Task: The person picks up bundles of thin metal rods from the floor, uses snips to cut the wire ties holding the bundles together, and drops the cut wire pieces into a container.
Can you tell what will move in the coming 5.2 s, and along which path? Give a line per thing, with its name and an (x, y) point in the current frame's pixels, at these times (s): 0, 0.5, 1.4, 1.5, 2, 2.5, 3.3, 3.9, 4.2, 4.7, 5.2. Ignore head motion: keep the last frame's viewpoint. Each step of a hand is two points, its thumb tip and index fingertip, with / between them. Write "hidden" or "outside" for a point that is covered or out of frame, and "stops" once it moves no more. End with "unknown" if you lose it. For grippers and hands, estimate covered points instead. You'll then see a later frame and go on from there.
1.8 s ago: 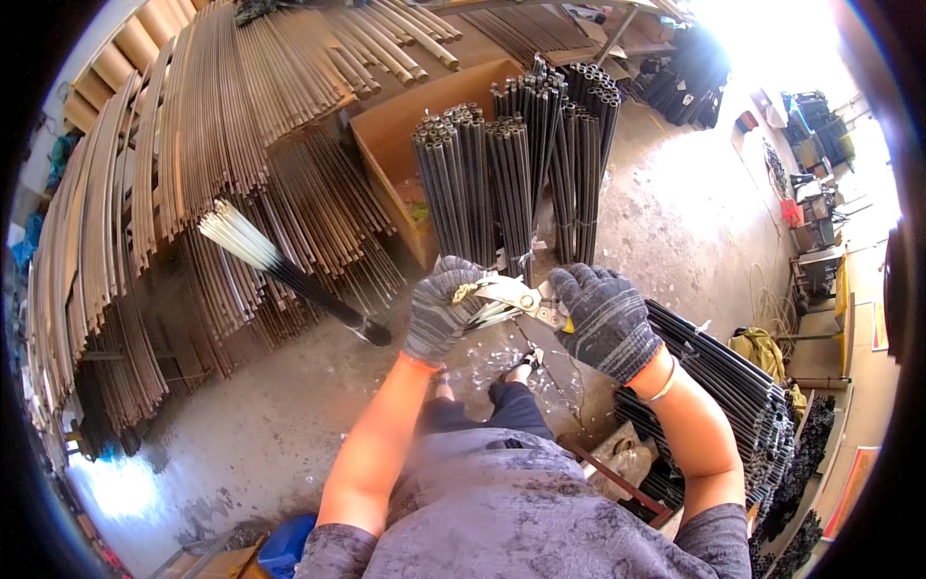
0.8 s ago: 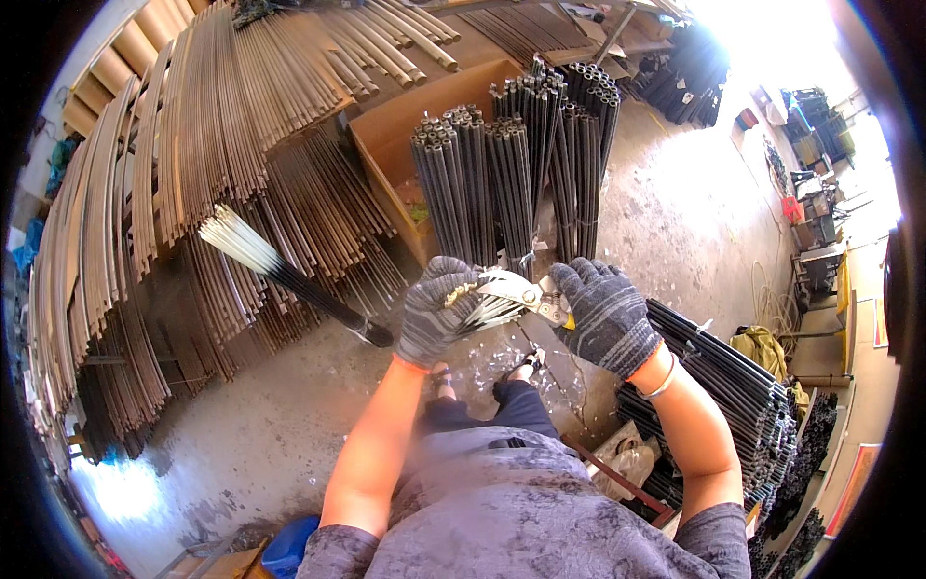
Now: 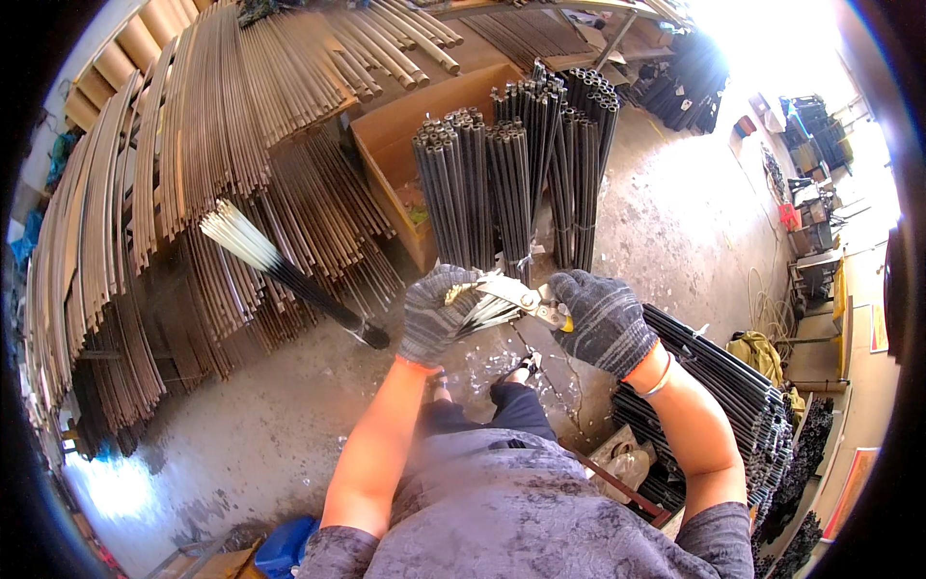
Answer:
yellow-handled metal snips: (537, 303) (536, 306) (548, 310) (553, 307) (548, 311) (546, 312) (543, 309) (543, 314) stops
bundle of thin black rods with white tips: (472, 304) (477, 309) (484, 312) stops
left hand: (477, 293)/(477, 279) (487, 298)/(483, 285) (495, 301)/(489, 289) (498, 301)/(491, 288) (496, 302)/(492, 290) (501, 301)/(497, 286) (494, 302)/(487, 287) (498, 303)/(491, 289) stops
right hand: (560, 323)/(560, 294) (565, 327)/(559, 276) (573, 332)/(571, 299) (575, 331)/(574, 300) (576, 336)/(574, 287) (572, 335)/(569, 298) (569, 330)/(566, 286) (564, 336)/(564, 306) (567, 335)/(570, 304) (575, 336)/(578, 298) (575, 335)/(576, 300)

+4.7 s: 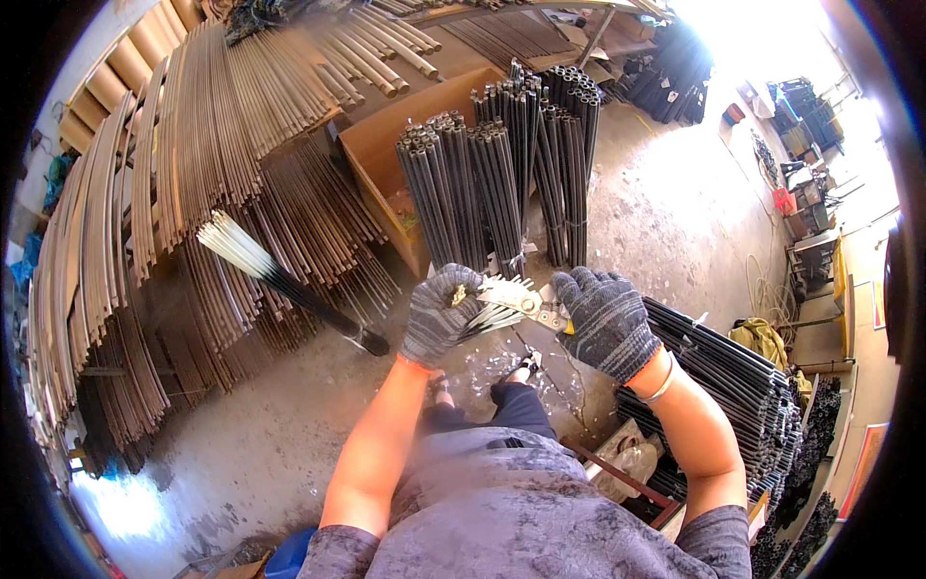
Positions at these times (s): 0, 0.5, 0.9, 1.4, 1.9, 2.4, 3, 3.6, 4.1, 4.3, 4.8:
yellow-handled metal snips: (535, 307) (533, 307) (539, 304) (521, 301) (515, 302) (517, 299) (520, 299) (526, 301) (532, 299) (521, 296) (515, 299)
left hand: (482, 301)/(479, 287) (483, 300)/(480, 287) (483, 295)/(477, 276) (471, 295)/(468, 280) (472, 292)/(468, 279) (471, 290)/(468, 277) (477, 292)/(473, 282) (465, 291)/(462, 277) stops
right hand: (563, 324)/(562, 286) (562, 323)/(560, 288) (561, 327)/(560, 296) (554, 322)/(547, 274) (541, 322)/(539, 277) (541, 315)/(540, 290) (547, 320)/(546, 285) (544, 317)/(544, 289) (550, 327)/(553, 297) (549, 319)/(547, 266) (542, 319)/(538, 274)

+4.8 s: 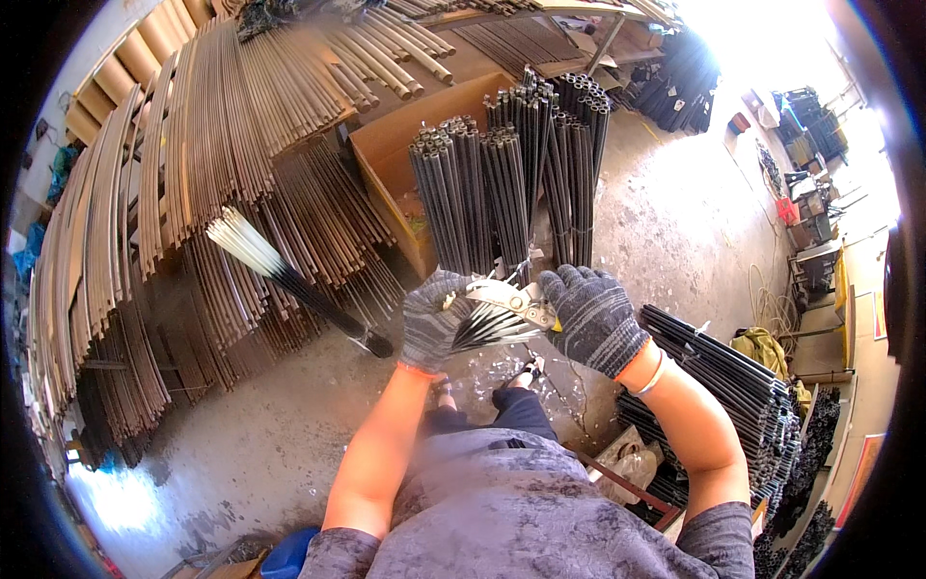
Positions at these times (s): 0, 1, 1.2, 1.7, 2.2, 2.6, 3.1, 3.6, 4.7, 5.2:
right hand: (551, 324)/(548, 280) (545, 323)/(548, 292) (547, 325)/(542, 273) (546, 322)/(543, 283) (551, 320)/(546, 276) (545, 321)/(538, 271) (546, 327)/(539, 280) (546, 321)/(542, 296) (540, 329)/(530, 275) (538, 321)/(533, 291)

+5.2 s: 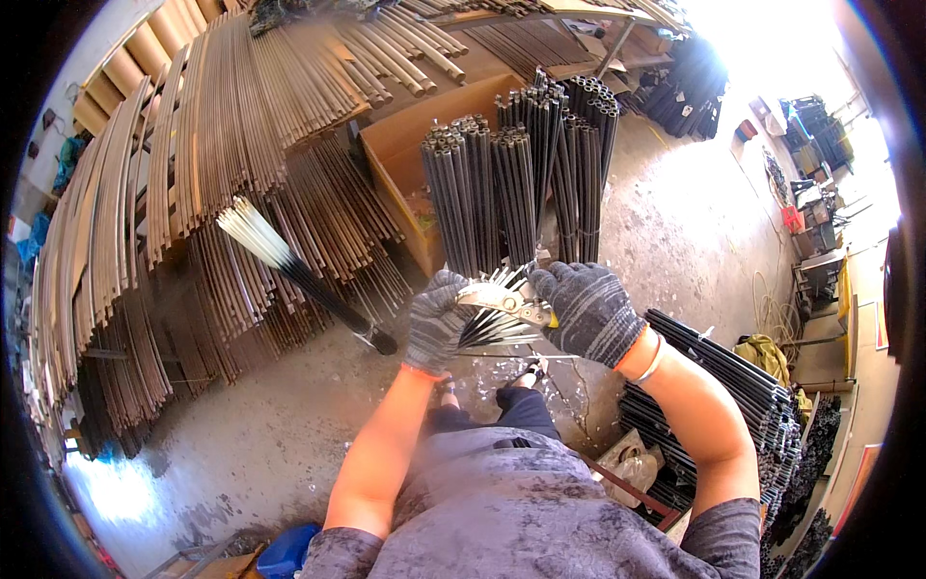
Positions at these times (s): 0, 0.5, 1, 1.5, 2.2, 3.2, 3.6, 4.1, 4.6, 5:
left hand: (479, 303)/(477, 290) (479, 301)/(479, 287) (479, 307)/(483, 291) (481, 298)/(483, 281) (474, 289)/(471, 285) (475, 293)/(471, 283) (477, 292)/(473, 280) (463, 298)/(460, 280) stops
right hand: (547, 317)/(543, 288) (546, 319)/(536, 277) (542, 317)/(533, 278) (539, 308)/(532, 272) (541, 315)/(534, 281) (549, 312)/(538, 261) (547, 310)/(537, 266) (539, 310)/(530, 259) (535, 316)/(524, 269) (534, 311)/(524, 270)

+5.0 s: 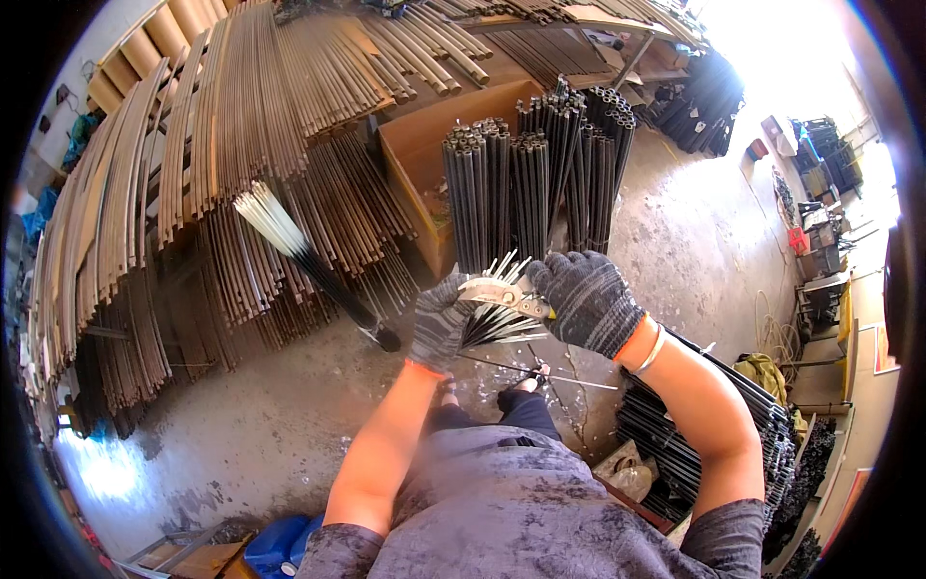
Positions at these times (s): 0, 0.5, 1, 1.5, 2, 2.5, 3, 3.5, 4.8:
yellow-handled metal snips: (517, 300) (513, 300) (510, 302) (651, 264) (556, 396) (516, 316) (472, 327) (526, 343) (539, 328)
bundle of thin black rods with white tips: (482, 311) (481, 313) (479, 314) (486, 299) (513, 305) (510, 297) (446, 292) (450, 290) (488, 294)
left hand: (480, 296)/(482, 283) (483, 297)/(484, 283) (480, 292)/(486, 280) (461, 285)/(447, 250) (502, 340)/(499, 260) (533, 344)/(528, 259) (476, 281)/(471, 259) (475, 283)/(465, 260) (516, 310)/(521, 292)
right hand: (548, 314)/(540, 273) (542, 312)/(535, 269) (539, 308)/(534, 283) (632, 284)/(635, 262) (536, 411)/(548, 379) (492, 331)/(501, 316) (466, 361)/(472, 337) (511, 376)/(521, 352) (554, 360)/(523, 348)

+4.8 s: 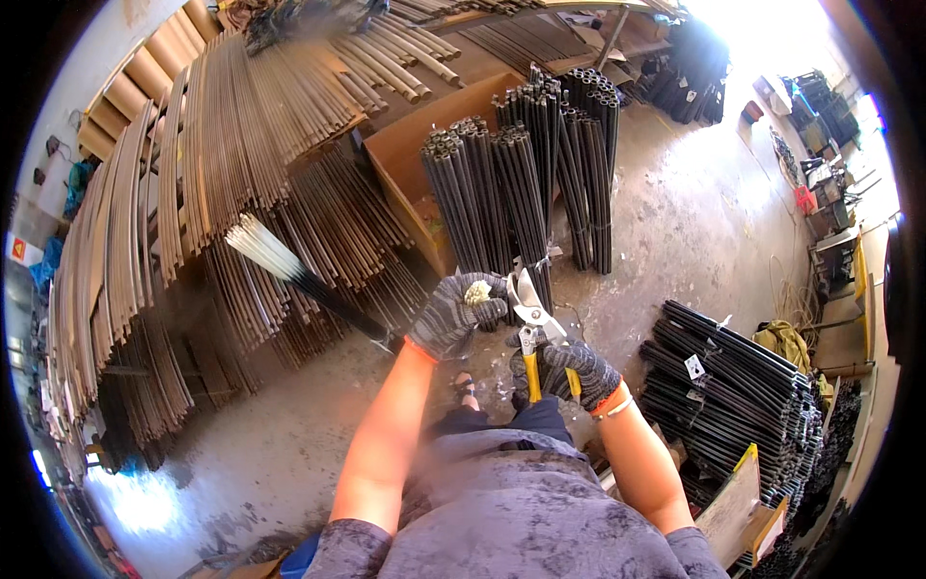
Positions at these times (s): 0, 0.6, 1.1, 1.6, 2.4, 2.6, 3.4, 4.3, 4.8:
yellow-handled metal snips: (537, 324) (527, 338) (560, 320) (546, 318) (546, 310) (546, 309) (546, 296) (568, 282) (568, 290)
left hand: (506, 311)/(510, 292) (502, 301)/(499, 293) (499, 304)/(493, 260) (493, 294)/(483, 266) (487, 280)/(483, 274) (487, 282)/(485, 275) (494, 286)/(492, 272) (491, 283)/(487, 261) (492, 289)/(489, 264)
right hand: (554, 356)/(524, 346) (539, 372)/(516, 355) (568, 363)/(543, 337) (545, 358)/(549, 309) (554, 344)/(560, 295) (552, 345)/(559, 293) (569, 320)/(565, 273) (568, 314)/(577, 268) (560, 339)/(555, 305)

